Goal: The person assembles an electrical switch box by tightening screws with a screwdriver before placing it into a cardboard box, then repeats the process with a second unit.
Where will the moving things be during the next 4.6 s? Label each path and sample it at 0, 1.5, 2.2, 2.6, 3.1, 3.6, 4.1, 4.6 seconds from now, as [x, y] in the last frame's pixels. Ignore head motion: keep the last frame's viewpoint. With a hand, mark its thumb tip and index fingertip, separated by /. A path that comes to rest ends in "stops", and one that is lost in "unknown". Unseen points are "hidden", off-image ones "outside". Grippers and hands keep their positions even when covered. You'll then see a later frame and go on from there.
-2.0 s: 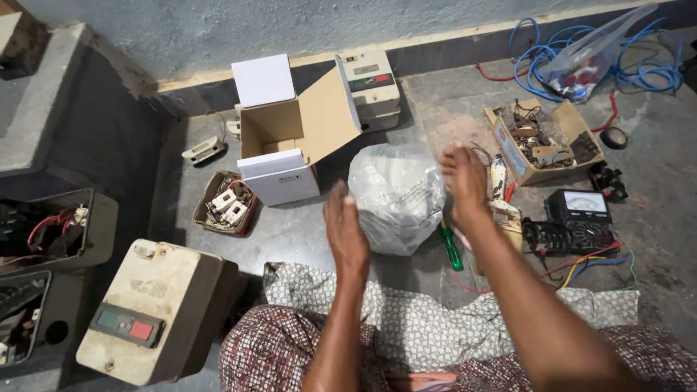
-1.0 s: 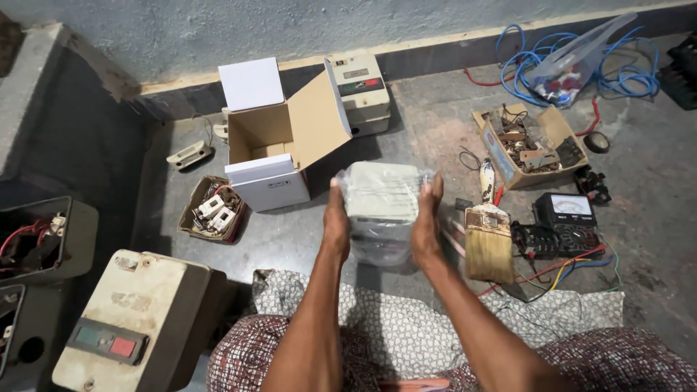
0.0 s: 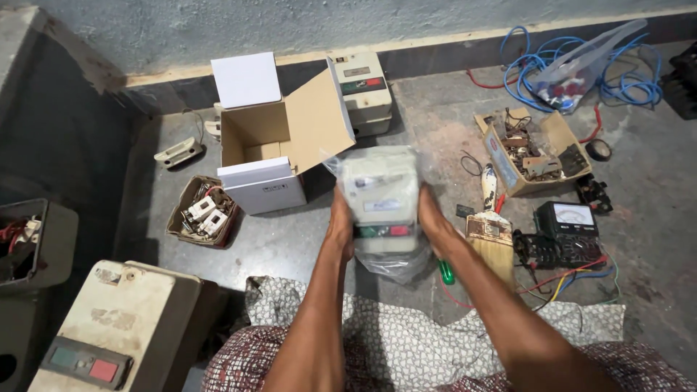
cream switch box wrapped in a clear plastic bag: [381, 207] [381, 221] [383, 227] [387, 232] [387, 225] stops
left hand: [336, 184]/[363, 185] [368, 269]/[351, 265] [366, 277]/[365, 269] [373, 306]/[375, 296] [400, 297]/[406, 270] [394, 294]/[400, 265] [377, 279]/[366, 268] [372, 284]/[361, 277]
right hand: [425, 182]/[407, 187] [448, 263]/[445, 241] [464, 259]/[468, 246] [486, 259]/[479, 248] [439, 277]/[414, 264] [448, 263]/[459, 255] [414, 275]/[401, 261] [400, 272]/[397, 273]

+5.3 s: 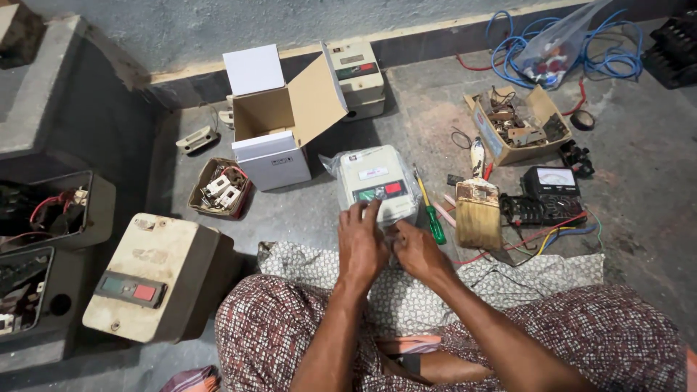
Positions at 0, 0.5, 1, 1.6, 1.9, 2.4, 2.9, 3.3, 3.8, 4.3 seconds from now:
cream switch box wrapped in a clear plastic bag: [376, 187] [376, 190] [377, 187] [367, 182] [366, 183] [368, 188] [372, 191] [371, 190] [381, 191] [397, 160]
white cardboard box with flaps: [269, 137] [269, 137] [269, 137] [269, 137] [269, 137] [265, 140] [277, 158] stops
left hand: [382, 234]/[378, 202] [382, 256]/[385, 204] [376, 234]/[379, 201] [386, 214]/[366, 196] [389, 217]/[355, 200] [281, 160]/[271, 124] [296, 170]/[297, 163] [301, 174]/[291, 143] [357, 198]/[366, 208] [324, 163]/[324, 150]
right hand: [398, 241]/[396, 234] [396, 234]/[394, 230] [426, 204]/[424, 206] [339, 207]/[383, 161] [343, 204]/[383, 152] [351, 204]/[384, 151] [362, 174]/[385, 153] [349, 209]/[385, 155] [365, 200]/[398, 146] [418, 155]/[415, 148]

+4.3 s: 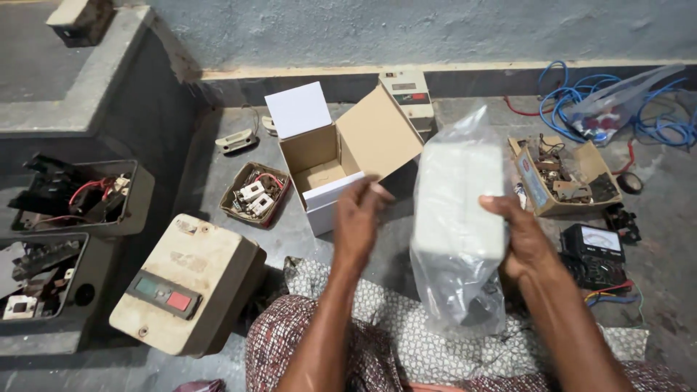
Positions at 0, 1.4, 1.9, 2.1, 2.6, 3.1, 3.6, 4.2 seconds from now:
cream switch box wrapped in a clear plastic bag: [461, 204] [428, 196] [421, 207] [414, 208] [404, 210] [410, 217] stops
white cardboard box with flaps: [323, 177] [412, 220] [411, 225] [410, 222] [405, 220] stops
left hand: [379, 190]/[378, 176] [428, 287]/[439, 261] [435, 296]/[433, 292] [435, 300]/[432, 282] [420, 284]/[421, 275] [425, 284]/[424, 263] [415, 253]/[409, 243] [383, 190]/[346, 161]
right hand: [483, 201]/[471, 189] [434, 189]/[464, 137] [410, 212]/[436, 149] [399, 224]/[425, 163] [391, 226]/[408, 185] [444, 242]/[454, 248] [449, 233]/[447, 227] [434, 234]/[434, 230]

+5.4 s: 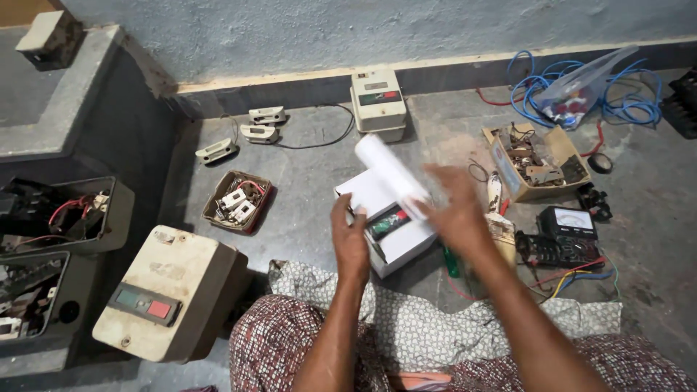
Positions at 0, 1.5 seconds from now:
white cardboard box with flaps: [386, 220] [356, 191]
left hand: [363, 208]/[348, 193] [350, 221]/[323, 221]
right hand: [413, 203]/[429, 166] [366, 241]/[380, 196]

